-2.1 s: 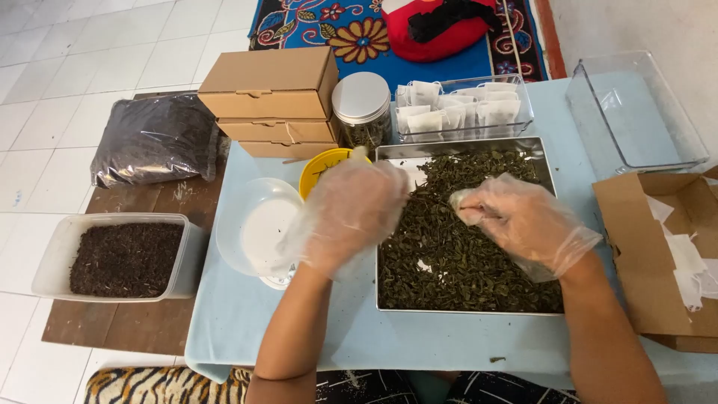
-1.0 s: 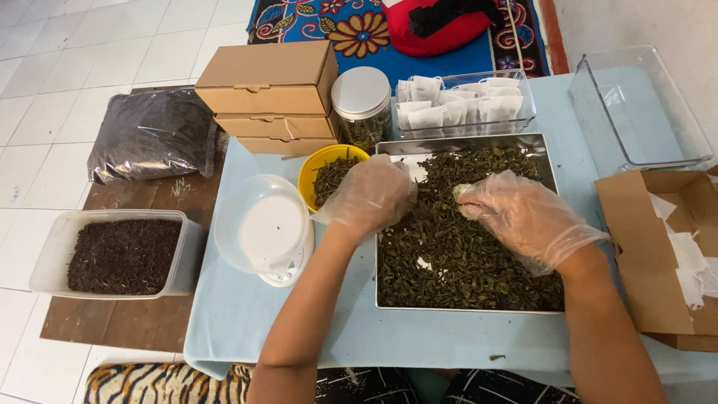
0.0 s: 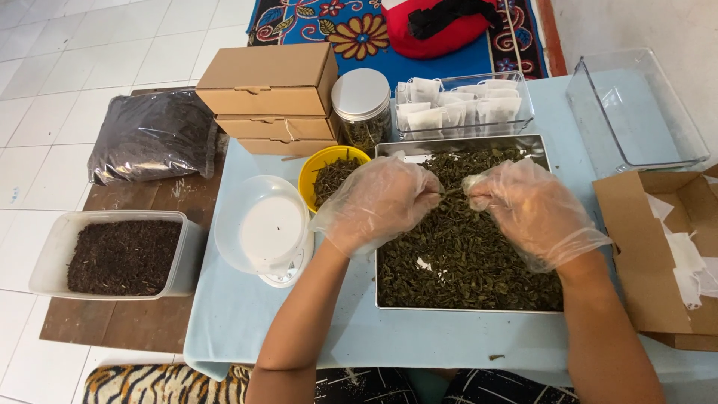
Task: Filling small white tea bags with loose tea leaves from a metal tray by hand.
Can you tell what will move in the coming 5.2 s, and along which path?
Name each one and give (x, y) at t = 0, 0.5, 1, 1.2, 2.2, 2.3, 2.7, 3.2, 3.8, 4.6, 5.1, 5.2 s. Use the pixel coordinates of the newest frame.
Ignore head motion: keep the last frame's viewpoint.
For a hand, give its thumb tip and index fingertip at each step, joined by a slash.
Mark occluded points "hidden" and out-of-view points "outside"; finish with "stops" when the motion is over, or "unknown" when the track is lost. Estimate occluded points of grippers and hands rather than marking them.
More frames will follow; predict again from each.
left hand: (435, 194)/(432, 198) (449, 212)/(451, 194) (464, 205)/(465, 206) (440, 180)/(425, 197) (381, 189)/(373, 175) (387, 190)/(376, 184) (353, 215)/(370, 174) (424, 180)/(411, 187) (456, 210)/(459, 207) (441, 216)/(449, 214) (459, 205)/(461, 192) (422, 176)/(423, 176)
right hand: (489, 200)/(474, 193) (483, 204)/(472, 195) (474, 214)/(474, 204) (471, 213)/(464, 198) (498, 206)/(467, 194) (497, 209)/(466, 193) (497, 211)/(468, 198) (494, 210)/(465, 196) (482, 206)/(468, 196) (478, 200)/(476, 202) (476, 205)/(468, 189) (478, 197)/(465, 182)

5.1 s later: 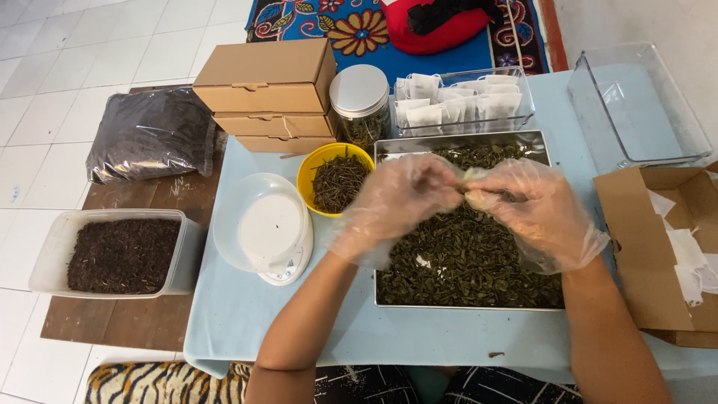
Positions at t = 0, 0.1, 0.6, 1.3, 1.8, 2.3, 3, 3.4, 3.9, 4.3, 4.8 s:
loose dried green tea leaves: (462, 233) (462, 233) (462, 233) (458, 234) (467, 223) (460, 231) (470, 225) (468, 218) (466, 231) stops
left hand: (458, 201)/(461, 188) (421, 171)/(422, 171) (356, 134)/(338, 154) (424, 222)/(412, 213) (419, 206)/(408, 188) (412, 208)/(401, 196) (408, 203)/(402, 200) (407, 201)/(399, 199) (413, 201)/(411, 202) (421, 205)/(417, 211) (370, 187)/(362, 197)
right hand: (475, 201)/(467, 184) (478, 192)/(464, 178) (472, 192)/(460, 183) (457, 223)/(447, 215) (398, 281)/(399, 271) (486, 213)/(449, 207) (409, 261)/(406, 261) (423, 272)/(418, 266) (431, 220)/(429, 231) (442, 211)/(453, 224) (430, 222)/(440, 227)

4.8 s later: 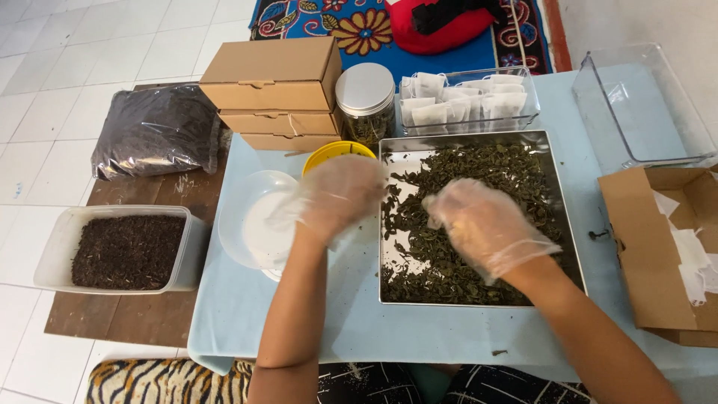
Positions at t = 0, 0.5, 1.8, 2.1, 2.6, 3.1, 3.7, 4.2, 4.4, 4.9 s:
loose dried green tea leaves: (473, 228) (473, 228) (473, 228) (473, 228) (473, 228) (479, 225) (479, 210) (477, 219) (475, 219) (483, 218)
left hand: (377, 184)/(369, 195) (367, 184)/(360, 180) (448, 206)/(444, 207) (440, 202)/(433, 207) (340, 170)/(327, 169) (449, 277)/(442, 175) (447, 213)/(457, 184) (438, 185)/(439, 154) (444, 199)/(455, 153) (449, 196)/(462, 182)
right hand: (436, 220)/(446, 226) (438, 220)/(438, 214) (464, 200)/(459, 202) (468, 198)/(460, 197) (468, 198)/(461, 194) (505, 264)/(512, 174) (484, 217)/(484, 175) (522, 203)/(508, 164) (508, 204)/(492, 167) (475, 254)/(457, 253)

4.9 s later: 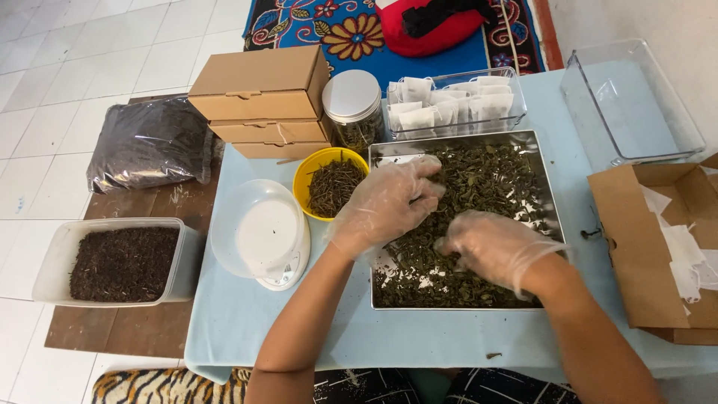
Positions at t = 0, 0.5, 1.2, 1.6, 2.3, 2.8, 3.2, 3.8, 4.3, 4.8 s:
loose dried green tea leaves: (466, 222) (462, 221) (461, 236) (461, 236) (461, 236) (461, 236) (461, 236) (461, 236) (472, 230) (464, 221)
left hand: (433, 201)/(446, 186) (419, 203)/(444, 158) (436, 215)/(439, 203) (447, 214)/(443, 207) (437, 200)/(432, 200) (446, 212)/(447, 200) (430, 205)/(430, 205) (335, 171)/(317, 169) (440, 305)/(426, 249) (433, 233)/(435, 216)
right hand: (463, 257)/(446, 257) (462, 259)/(455, 256) (471, 203)/(470, 202) (467, 205)/(468, 198) (476, 191)/(463, 171) (477, 201)/(470, 196) (467, 202)/(463, 196) (476, 195)/(470, 190) (514, 298)/(517, 226) (485, 237)/(480, 236)

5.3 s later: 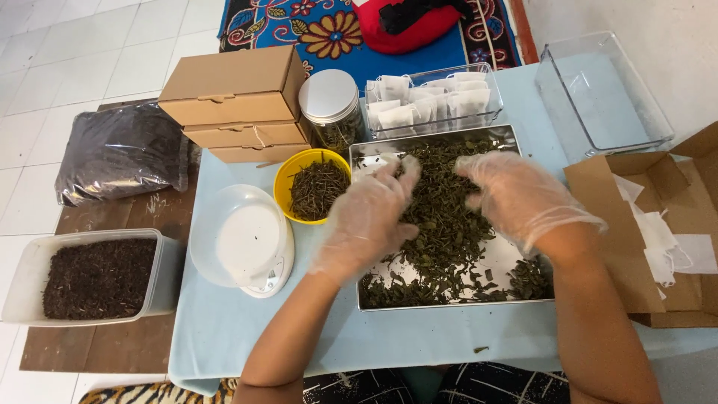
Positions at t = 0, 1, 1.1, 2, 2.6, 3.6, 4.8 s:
loose dried green tea leaves: (444, 213) (446, 217) (446, 216) (431, 221) (432, 222) (434, 225) (443, 220)
left hand: (421, 235)/(417, 159) (414, 236)/(408, 219) (405, 229)/(401, 224) (399, 215)/(382, 200) (398, 208)/(387, 203) (402, 198)/(399, 201) (409, 201)/(415, 196)
right hand: (477, 198)/(456, 169) (476, 236)/(485, 234) (468, 244)/(487, 233) (456, 227)/(447, 228) (445, 222)/(430, 221) (447, 179)/(439, 170) (471, 197)/(454, 183)

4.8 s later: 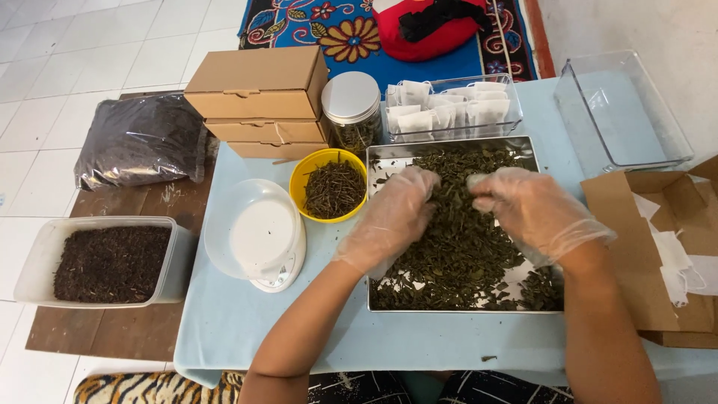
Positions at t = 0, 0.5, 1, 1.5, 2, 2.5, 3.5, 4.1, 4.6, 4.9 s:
loose dried green tea leaves: (457, 227) (458, 228) (460, 228) (461, 228) (464, 231) (468, 235) (449, 231) (453, 236) (458, 242) (458, 242)
left hand: (424, 206)/(431, 201) (434, 204)/(417, 197) (427, 224)/(424, 216) (425, 207)/(412, 193) (425, 182)/(435, 178) (448, 197)/(447, 193) (419, 235)/(412, 219) (419, 229)/(409, 191) (447, 224)/(440, 212) (455, 216)/(447, 213)
right hand: (486, 205)/(469, 191) (500, 208)/(479, 199) (501, 219)/(476, 206) (496, 214)/(475, 208) (518, 202)/(494, 184) (504, 208)/(483, 180) (455, 282)/(451, 251) (501, 215)/(464, 191) (484, 212)/(471, 205) (475, 213)/(458, 202)

